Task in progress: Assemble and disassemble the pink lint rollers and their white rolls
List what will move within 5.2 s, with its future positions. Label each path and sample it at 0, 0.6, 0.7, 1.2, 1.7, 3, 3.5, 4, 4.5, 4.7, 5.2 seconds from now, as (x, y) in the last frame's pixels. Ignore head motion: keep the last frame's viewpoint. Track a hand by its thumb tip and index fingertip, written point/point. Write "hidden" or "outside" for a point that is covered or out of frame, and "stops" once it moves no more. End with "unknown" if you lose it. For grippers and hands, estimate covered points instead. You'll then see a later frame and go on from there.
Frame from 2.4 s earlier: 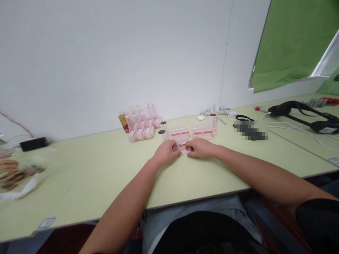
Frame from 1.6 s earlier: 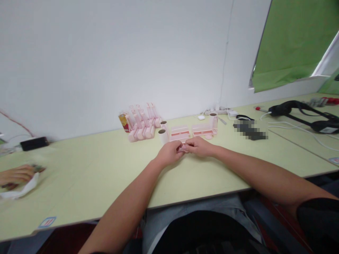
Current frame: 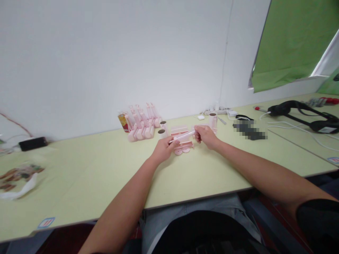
clear pink roller handle: (184, 135) (185, 147) stops
pink looped handle cap: (172, 142) (175, 144) (175, 145) (178, 147) (177, 147) (177, 145) (178, 145) (178, 146) (178, 145) (176, 145) (163, 138)
left hand: (178, 141)/(176, 146) (186, 148)/(183, 154) (185, 148)/(183, 154) (184, 146)/(180, 155) (184, 146)/(179, 154) (183, 145)/(180, 153) (184, 145)/(181, 154) (184, 145)/(181, 154) (184, 144)/(181, 153) (182, 144)/(178, 153) (169, 138)/(162, 145)
right hand: (195, 127)/(197, 134) (185, 148)/(186, 150) (185, 149)/(187, 151) (183, 153)/(185, 152) (183, 152)/(185, 151) (182, 151)/(184, 150) (183, 152)/(184, 151) (183, 152)/(185, 151) (183, 151)/(183, 152) stops

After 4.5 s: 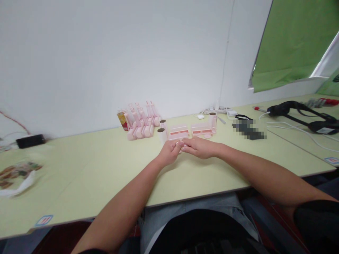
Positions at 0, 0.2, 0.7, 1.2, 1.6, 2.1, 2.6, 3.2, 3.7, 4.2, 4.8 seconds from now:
clear pink roller handle: (184, 146) (182, 145) (184, 145) (192, 145) (197, 143) (197, 142) (193, 141) (161, 133) (159, 137) (160, 142) (161, 142)
pink looped handle cap: (177, 144) (175, 143) (162, 136) (165, 146) (166, 146) (166, 145) hidden hidden hidden (167, 148) (167, 148)
left hand: (183, 143)/(181, 152) (182, 143)/(177, 152) (168, 137)/(162, 144) (168, 147)/(163, 149) (168, 147)/(164, 149) (167, 147)/(162, 150) (183, 148)/(183, 141) (170, 133)/(165, 134) (164, 137)/(158, 139) (165, 143)/(159, 145) (167, 144)/(161, 147)
right hand: (183, 150)/(183, 150) (181, 149)/(182, 150) (182, 148)/(183, 150) (187, 136)/(184, 142) (190, 133)/(188, 134) (191, 130)/(188, 132) (191, 128)/(190, 131) (186, 134)/(186, 139) (183, 139)/(185, 145) (182, 144)/(184, 147) (182, 146)/(183, 148)

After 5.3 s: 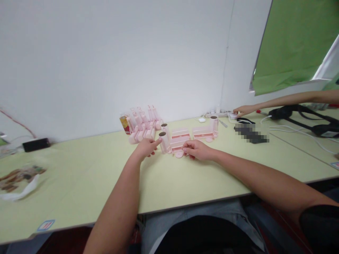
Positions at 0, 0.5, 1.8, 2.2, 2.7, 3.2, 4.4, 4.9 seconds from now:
pink looped handle cap: (169, 152) (169, 152) (169, 166) (173, 164) (177, 163) stops
pink roller head frame: (178, 149) (177, 148) (183, 154) (180, 156) (179, 155) (179, 154) stops
left hand: (163, 139)/(158, 147) (163, 139)/(159, 145) (172, 173)/(170, 164) (177, 168)/(173, 163) (176, 163)/(177, 162) (176, 163)/(178, 163) (176, 164)/(180, 155) (178, 162)/(181, 159)
right hand: (183, 150)/(185, 152) (183, 151)/(184, 153) (186, 162)/(184, 161) (186, 163)/(184, 164) (182, 161)/(179, 160) (181, 161)/(178, 159) (189, 152)/(185, 153) (191, 153)/(189, 155)

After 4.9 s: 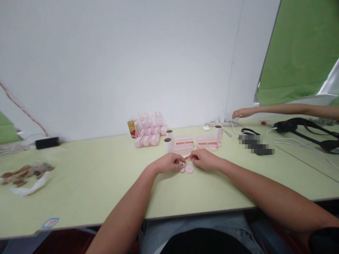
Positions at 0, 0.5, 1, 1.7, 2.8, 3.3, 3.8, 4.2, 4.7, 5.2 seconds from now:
left hand: (182, 168)/(186, 165) (180, 162)/(178, 162) (180, 162)/(178, 163) (179, 163)/(178, 162) (168, 155)/(165, 155) (169, 154)/(167, 152) (169, 157)/(167, 155) stops
right hand: (195, 160)/(194, 162) (197, 154)/(196, 155) (192, 161)/(191, 161) (193, 163)/(192, 163) (193, 162)/(193, 162) (193, 161)/(193, 161) (192, 157)/(190, 156) (192, 158)/(189, 157) stops

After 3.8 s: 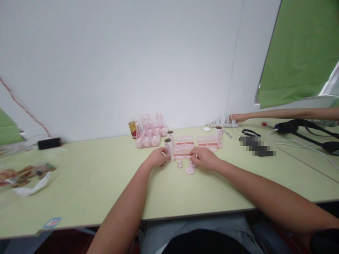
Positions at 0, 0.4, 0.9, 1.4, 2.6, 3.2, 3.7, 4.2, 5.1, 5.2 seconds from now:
pink lint roller with white roll: hidden hidden hidden hidden (148, 136) (148, 136) (149, 129) (154, 130) (184, 137) (185, 142)
left hand: (170, 158)/(167, 156) (170, 157)/(167, 156) (169, 158)/(167, 157) (170, 158)/(167, 157) (170, 158)/(167, 158) (154, 144)/(154, 142) (159, 132)/(155, 134) (160, 130)/(154, 132) (177, 137)/(176, 140) (180, 142)/(178, 144)
right hand: (192, 158)/(190, 157) (192, 159)/(189, 158) (191, 158)/(189, 159) (191, 160)/(189, 160) (191, 160)/(189, 161) (191, 160)/(190, 161) (191, 160)/(190, 161) (191, 160)/(189, 160) (192, 149)/(187, 146) (194, 147)/(191, 151)

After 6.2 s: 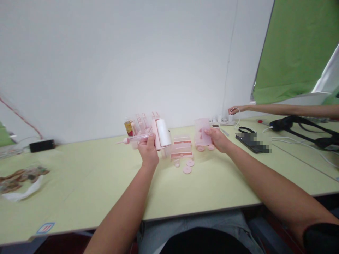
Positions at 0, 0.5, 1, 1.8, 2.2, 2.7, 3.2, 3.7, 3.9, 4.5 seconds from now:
pink lint roller with white roll: (157, 135) (164, 137) (165, 137) (178, 144) (185, 146) (190, 156) stops
translucent pink roller cover: (202, 133) (210, 150) (205, 150) (214, 146) stops
left hand: (154, 134)/(156, 142) (161, 136)/(163, 140) (163, 136)/(164, 139) (178, 145)/(178, 147) (186, 152)/(184, 146) (180, 145)/(181, 144) (186, 154)/(182, 152) (185, 153)/(179, 153) (184, 153)/(178, 154) (183, 149)/(178, 151)
right hand: (205, 131)/(200, 132) (215, 156)/(212, 148) (211, 154)/(205, 144) (189, 151)/(185, 152) (192, 146)/(188, 145) (193, 153)/(189, 153) (194, 158)/(193, 159) (192, 156)/(190, 157) (191, 156)/(190, 157) (189, 153)/(189, 155)

